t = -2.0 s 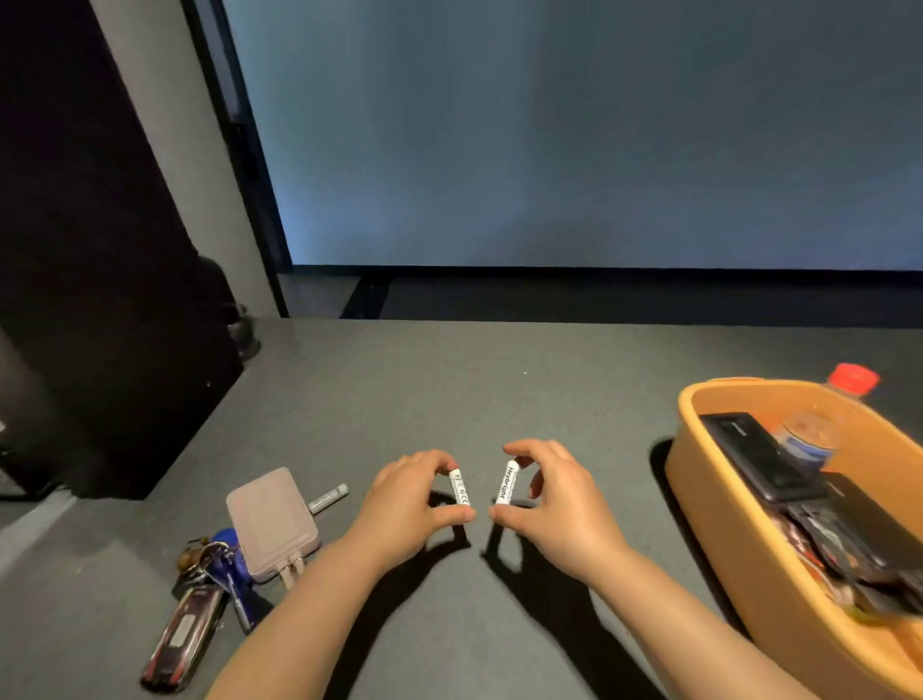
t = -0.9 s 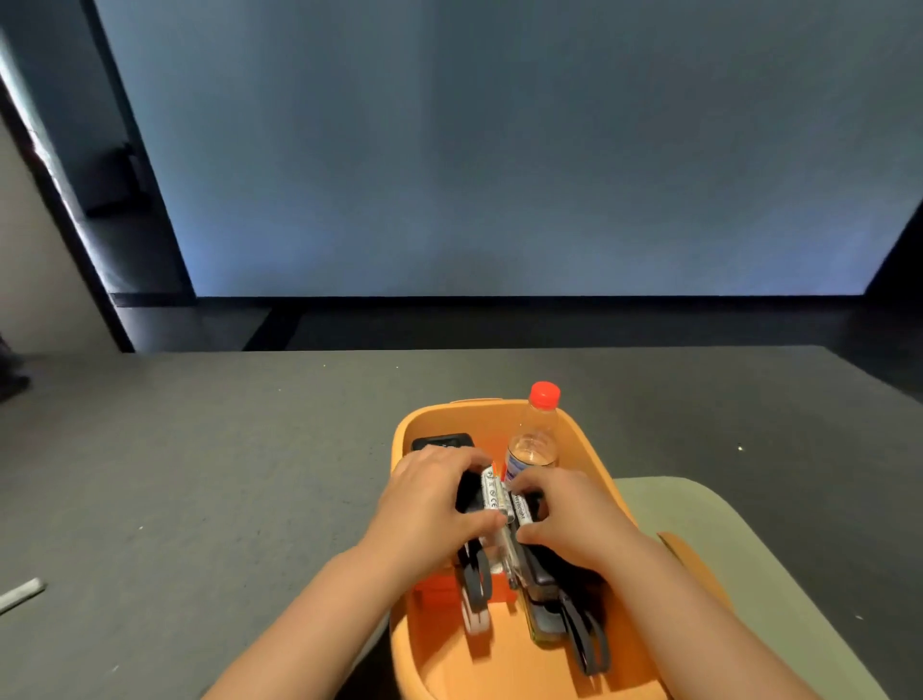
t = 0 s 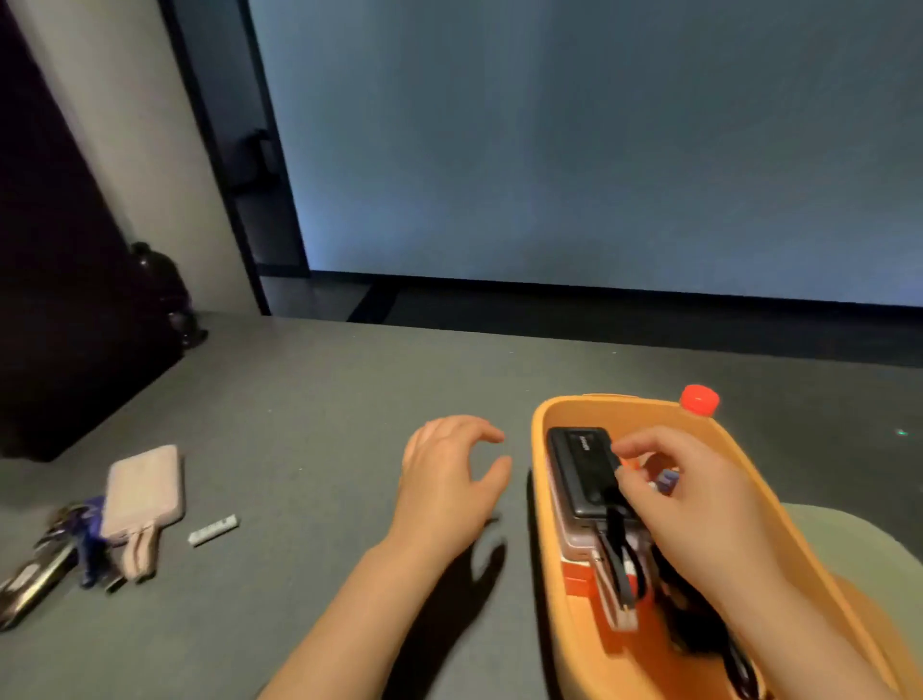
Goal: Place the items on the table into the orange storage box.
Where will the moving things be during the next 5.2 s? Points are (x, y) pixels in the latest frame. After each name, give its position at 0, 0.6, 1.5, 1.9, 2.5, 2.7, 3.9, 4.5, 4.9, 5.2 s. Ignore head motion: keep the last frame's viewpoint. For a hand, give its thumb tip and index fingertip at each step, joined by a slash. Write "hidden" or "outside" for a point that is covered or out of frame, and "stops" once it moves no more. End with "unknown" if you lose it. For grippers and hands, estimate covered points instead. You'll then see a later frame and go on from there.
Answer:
white AA battery: (213, 530) (241, 527) (255, 537) (289, 518) (402, 494) (519, 498) (703, 661) (702, 689) stops
pink power bank: (143, 492) (143, 492) (145, 486) (193, 487) (314, 465) (404, 455) (616, 462) (702, 466) (729, 518) (731, 514)
left hand: (509, 456)/(508, 435) (200, 539)/(210, 507) (189, 485)/(140, 457) (214, 511)/(202, 453) (333, 510)/(333, 424) (422, 504)/(420, 406) (642, 522)/(624, 410) (751, 533)/(706, 405) (711, 515)/(684, 459) (729, 545)/(707, 451)
right hand: (621, 473)/(611, 458) (228, 560)/(208, 545) (195, 553)/(210, 506) (236, 539)/(251, 491) (359, 514)/(374, 459) (478, 520)/(498, 457) outside/(670, 630) (728, 467)/(687, 466) (745, 473)/(711, 474) (689, 475)/(680, 463)

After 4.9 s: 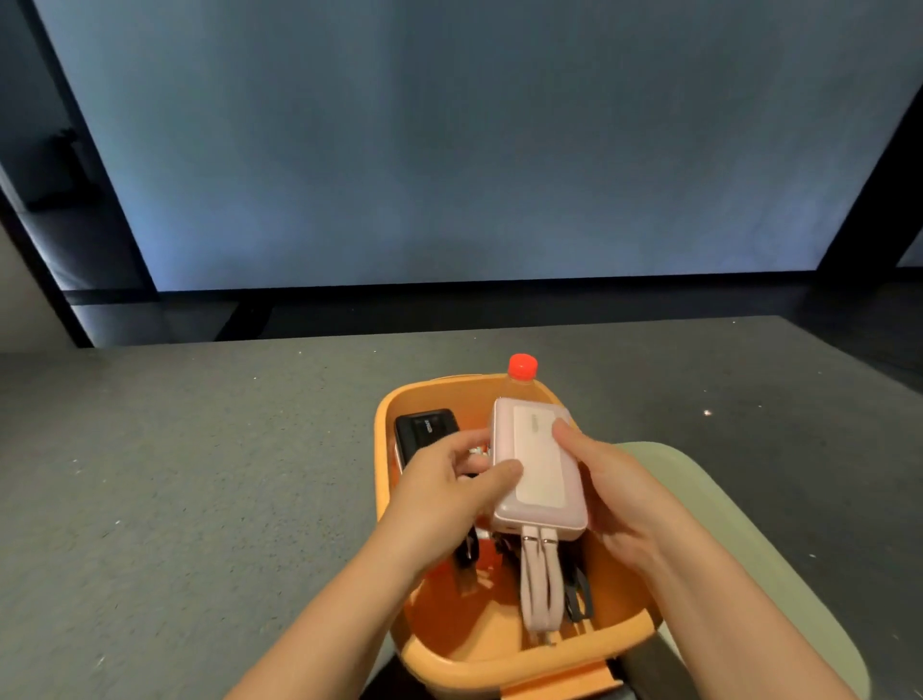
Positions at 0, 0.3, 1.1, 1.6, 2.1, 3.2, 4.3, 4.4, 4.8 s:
pink power bank: (537, 466) (528, 462) (521, 495) (508, 475) (483, 470) hidden (487, 476) stops
bunch of keys with car fob: hidden hidden hidden hidden hidden outside (109, 546) (227, 545) (475, 589)
left hand: (518, 467)/(500, 422) (530, 490)/(507, 411) (438, 459)/(426, 419) (436, 460)/(426, 421) (389, 490)/(392, 458) outside (180, 531)/(185, 483) (265, 525)/(270, 479) (421, 537)/(426, 489)
right hand: (548, 424)/(526, 431) (495, 435)/(496, 427) (495, 501)/(534, 483) (483, 465)/(524, 433) (471, 460)/(486, 423) outside (198, 450)/(215, 475) (312, 437)/(326, 470) (504, 479)/(518, 508)

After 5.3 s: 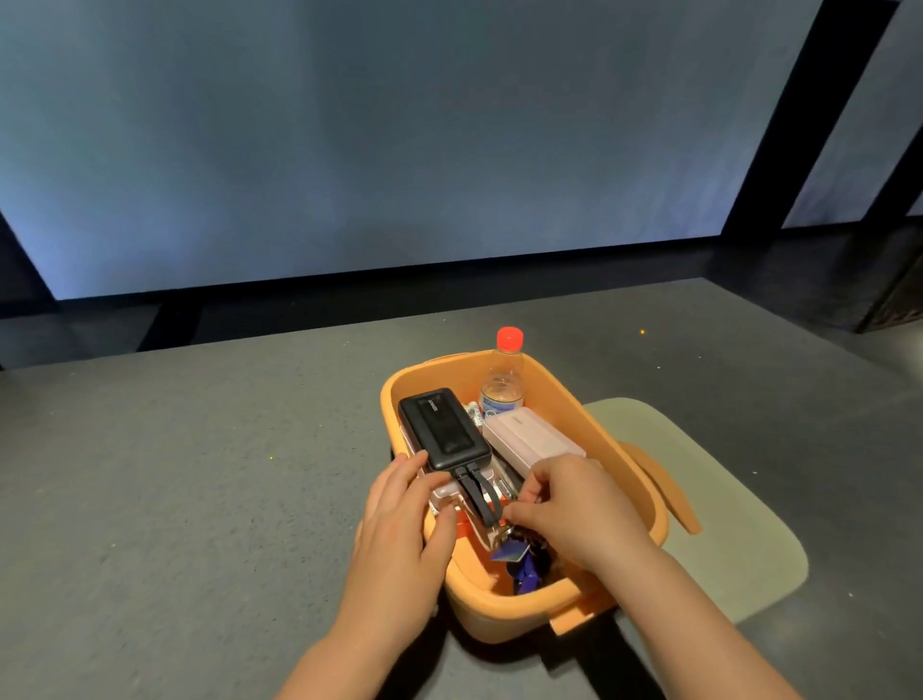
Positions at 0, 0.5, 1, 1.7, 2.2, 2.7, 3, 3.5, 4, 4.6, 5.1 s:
bunch of keys with car fob: (525, 560) (557, 531) (563, 538) stops
red-capped water bottle: (503, 380) (503, 380) (502, 382) (544, 288) (526, 509) (504, 515) (503, 517) (486, 454) stops
orange storage box: (519, 491) (519, 491) (519, 491) (519, 491) (519, 491) (519, 491) (519, 491) (517, 492) (483, 478) (426, 452) (434, 467)
left hand: (452, 496)/(455, 460) (451, 466)/(454, 434) (448, 455)/(447, 414) (440, 456)/(446, 423) (430, 459)/(442, 433) (429, 457)/(442, 433) (429, 460)/(450, 437) (458, 379)/(447, 361) (404, 372)/(401, 378) (322, 435)/(306, 432) (489, 432)/(473, 405)
right hand: (501, 505)/(518, 512) (599, 498)/(580, 487) (491, 341)/(523, 313) (570, 210)/(583, 209) (515, 417)/(527, 422) (489, 432)/(503, 422) (505, 455)/(506, 420) (538, 546)/(582, 492) (541, 542)/(621, 480) (538, 421)/(540, 382) (628, 422)/(620, 416)

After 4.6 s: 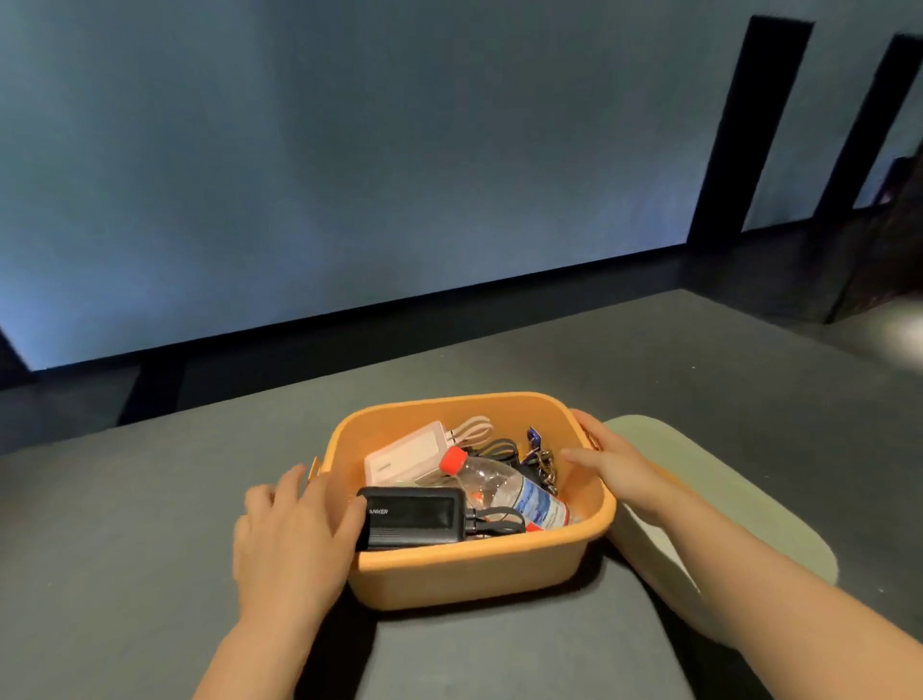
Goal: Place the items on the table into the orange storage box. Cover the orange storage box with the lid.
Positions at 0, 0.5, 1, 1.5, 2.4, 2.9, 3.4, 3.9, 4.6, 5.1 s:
orange storage box: (464, 498) (475, 530) stops
cream lid with orange handle: (707, 520) (707, 520) (715, 504) (553, 408) (467, 467) (458, 468) (460, 470) (455, 471) (470, 466) (473, 465)
left hand: (354, 491)/(335, 489) (518, 468)/(496, 442) (517, 465)/(489, 435) (340, 465)/(316, 432) (500, 445)/(480, 405) (497, 440)/(482, 412) (494, 440)/(481, 411) (491, 435)/(481, 413) (362, 487)/(335, 480) (358, 479)/(335, 455)
right hand: (561, 450)/(557, 411) (646, 441)/(636, 436) (674, 459)/(675, 461) (542, 359)/(530, 349) (532, 436)/(530, 408) (526, 434)/(534, 402) (547, 432)/(586, 428) (563, 430)/(546, 416) (388, 473)/(391, 437) (388, 472)/(389, 437)

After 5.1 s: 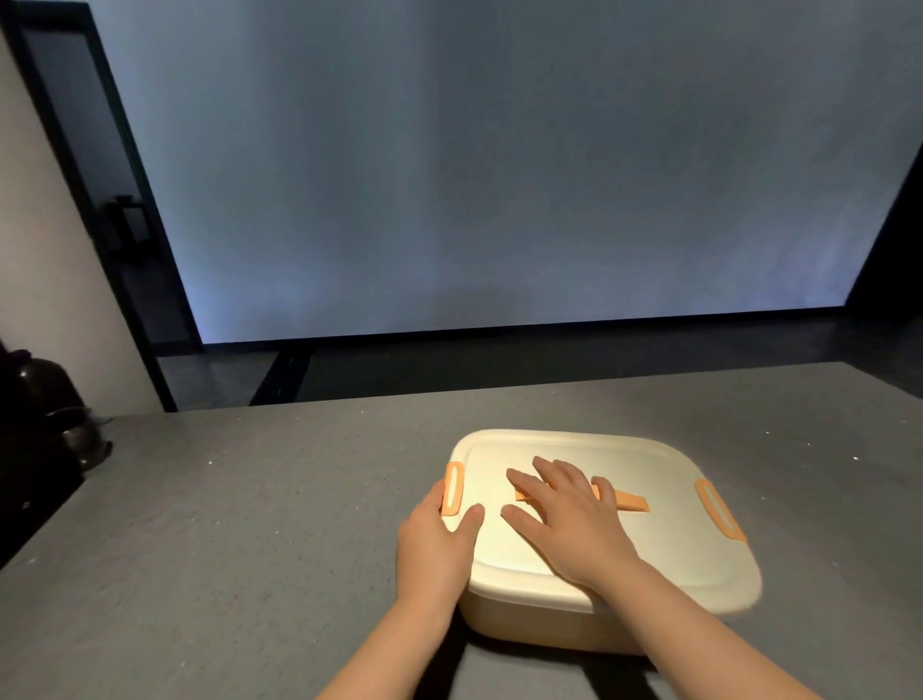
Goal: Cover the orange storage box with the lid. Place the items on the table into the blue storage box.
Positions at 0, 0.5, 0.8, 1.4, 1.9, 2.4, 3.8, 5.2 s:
left hand: (479, 501)/(459, 473) (572, 531)/(571, 498) (638, 558)/(638, 522) unknown
right hand: (507, 501)/(508, 467) (612, 559)/(586, 532) (701, 588)/(685, 543) unknown

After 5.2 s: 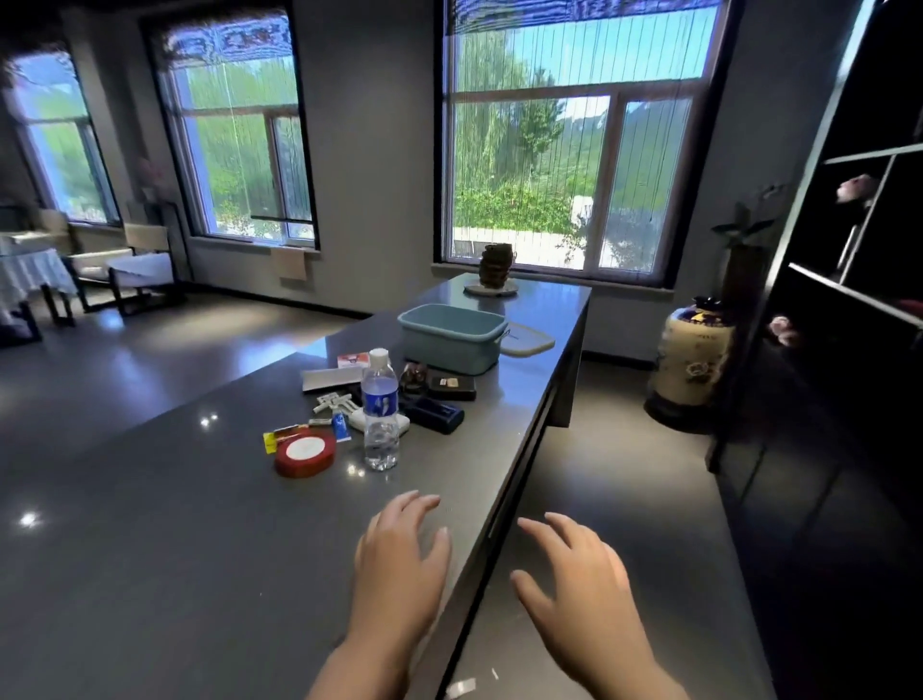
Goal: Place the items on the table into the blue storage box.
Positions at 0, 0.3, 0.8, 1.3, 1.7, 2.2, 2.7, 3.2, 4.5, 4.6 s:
white-capped water bottle with blue label: (381, 411) (381, 411) (376, 406) (393, 370) (456, 319) (478, 280) (459, 332) (474, 327) stops
blue storage box: (453, 338) (453, 338) (453, 338) (453, 338) (453, 338) (453, 338) (461, 332) (462, 329) (478, 320) (478, 320)
left hand: (444, 523)/(442, 487) (464, 449)/(458, 424) (412, 419)/(363, 407) (428, 365)/(395, 353) (484, 306)/(466, 293) (469, 324)/(455, 326) (475, 331)/(458, 329) (504, 328)/(485, 330) (446, 397)/(416, 398) (448, 396)/(415, 399)
right hand: (508, 583)/(507, 533) (525, 510)/(523, 497) (490, 412)/(480, 388) (452, 375)/(439, 351) (473, 338)/(465, 316) (481, 285)/(482, 277) (465, 337)/(467, 332) (488, 323)/(482, 323) (457, 389)/(435, 370) (455, 392)/(435, 372)

